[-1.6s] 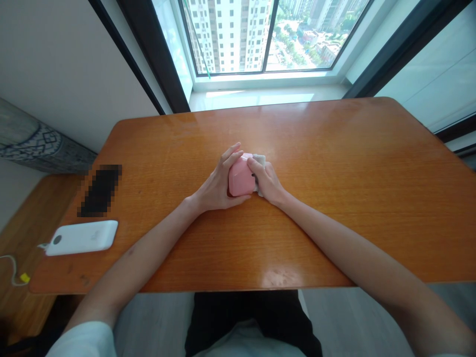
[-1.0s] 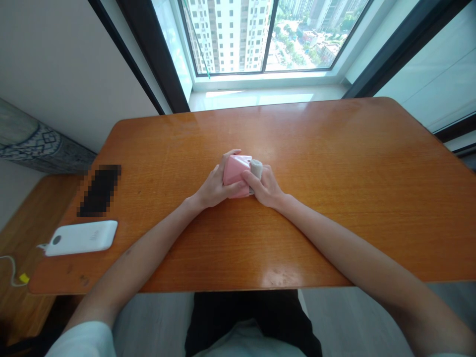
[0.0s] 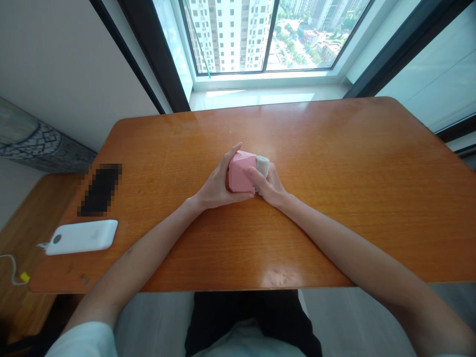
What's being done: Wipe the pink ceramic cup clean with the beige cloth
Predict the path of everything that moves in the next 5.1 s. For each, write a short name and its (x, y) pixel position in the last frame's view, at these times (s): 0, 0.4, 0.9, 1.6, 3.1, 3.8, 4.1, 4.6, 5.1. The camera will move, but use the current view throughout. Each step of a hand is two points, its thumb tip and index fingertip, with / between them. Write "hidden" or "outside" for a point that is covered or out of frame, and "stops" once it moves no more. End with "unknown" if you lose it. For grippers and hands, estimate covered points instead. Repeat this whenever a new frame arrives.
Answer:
left hand: (253, 199)/(241, 145) (251, 199)/(239, 145) (254, 200)/(243, 149) (251, 206)/(238, 146) (255, 194)/(242, 151) (256, 201)/(242, 147) (256, 193)/(243, 152) (256, 199)/(241, 148) (256, 190)/(244, 155)
right hand: (246, 169)/(246, 177) (241, 170)/(252, 183) (258, 151)/(250, 170) (249, 162)/(254, 178) (268, 149)/(253, 172) (267, 148)/(253, 170) (260, 151)/(252, 171) (262, 148)/(250, 171) (258, 154)/(250, 173)

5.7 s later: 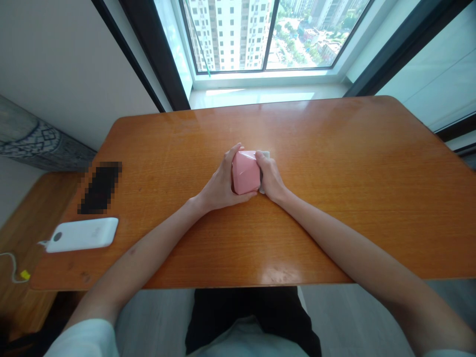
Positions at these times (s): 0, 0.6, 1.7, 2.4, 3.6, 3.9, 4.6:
pink faceted ceramic cup: (246, 172) (235, 170) (238, 168) (239, 176) (251, 169) (251, 169) (249, 175)
beige cloth: (265, 160) (251, 172) (255, 166) (256, 170) (270, 160) (269, 159) (268, 165)
left hand: (257, 197)/(241, 145) (243, 173)/(243, 162) (244, 203)/(247, 170) (244, 198)/(242, 156) (245, 188)/(250, 170) (246, 188)/(250, 164) (245, 196)/(243, 157)
right hand: (259, 149)/(248, 170) (228, 188)/(235, 176) (227, 192)/(231, 164) (231, 198)/(228, 156) (249, 172)/(242, 146) (251, 171)/(243, 140) (249, 191)/(238, 146)

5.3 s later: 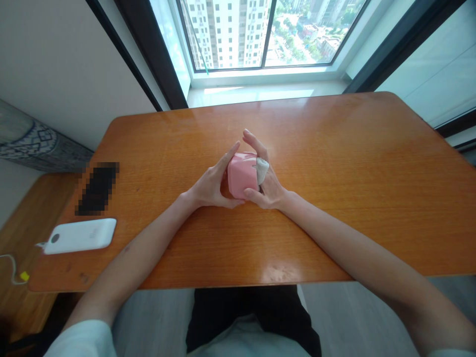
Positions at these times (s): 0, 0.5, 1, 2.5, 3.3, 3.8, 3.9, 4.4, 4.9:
left hand: (245, 204)/(238, 144) (234, 191)/(249, 163) (243, 208)/(235, 142) (240, 200)/(250, 167) (247, 197)/(241, 157) (248, 207)/(245, 153) (248, 208)/(247, 155) (237, 183)/(248, 182) (246, 197)/(241, 154)
right hand: (242, 204)/(231, 163) (232, 207)/(228, 168) (244, 185)/(239, 154) (239, 202)/(231, 170) (241, 197)/(236, 161) (247, 200)/(235, 162) (245, 200)/(236, 161) (237, 206)/(234, 169) (246, 189)/(244, 145)

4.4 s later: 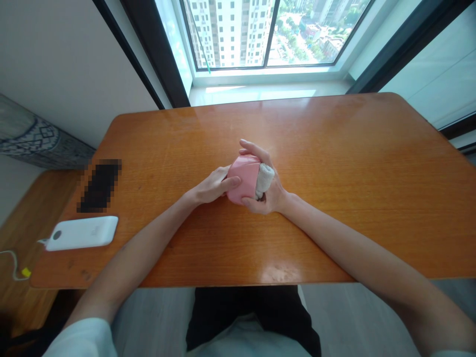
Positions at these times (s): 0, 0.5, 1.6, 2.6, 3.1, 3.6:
pink faceted ceramic cup: (243, 179) (250, 172) (245, 174) (239, 176) (248, 170) (250, 172)
beige cloth: (264, 178) (273, 165) (266, 175) (259, 175) (272, 162) (271, 161)
left hand: (240, 182)/(250, 181) (248, 196)/(245, 153) (246, 203)/(253, 157) (226, 162)/(238, 148) (246, 186)/(245, 160) (248, 187)/(246, 156)
right hand: (239, 206)/(238, 168) (249, 188)/(248, 144) (238, 207)/(237, 166) (234, 201)/(237, 155) (247, 182)/(248, 141) (254, 182)/(246, 142)

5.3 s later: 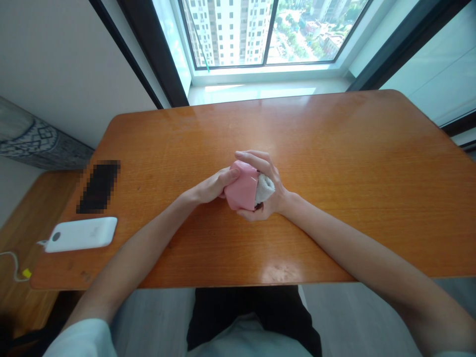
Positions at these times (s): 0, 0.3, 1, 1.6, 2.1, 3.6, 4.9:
pink faceted ceramic cup: (242, 185) (243, 180) (245, 179) (248, 176) (251, 179) (238, 182) (243, 182)
beige cloth: (265, 187) (266, 183) (270, 178) (273, 173) (275, 176) (259, 185) (267, 176)
right hand: (237, 214)/(238, 163) (238, 214)/(245, 155) (238, 208)/(244, 150) (237, 201)/(240, 151) (245, 208)/(244, 159) (238, 208)/(245, 153) (250, 206)/(242, 160)

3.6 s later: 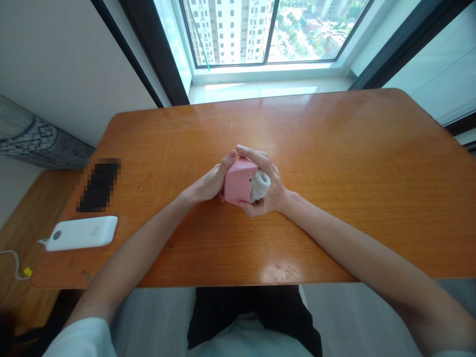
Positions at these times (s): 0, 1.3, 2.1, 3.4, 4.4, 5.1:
pink faceted ceramic cup: (239, 181) (245, 181) (246, 186) (247, 172) (247, 169) (243, 174)
beige cloth: (260, 184) (269, 175) (269, 183) (271, 165) (267, 156) (261, 160)
right hand: (239, 208)/(247, 152) (251, 206)/(243, 159) (246, 220)/(243, 168) (251, 181)/(244, 151) (261, 150)/(245, 147) (249, 166)/(238, 157)

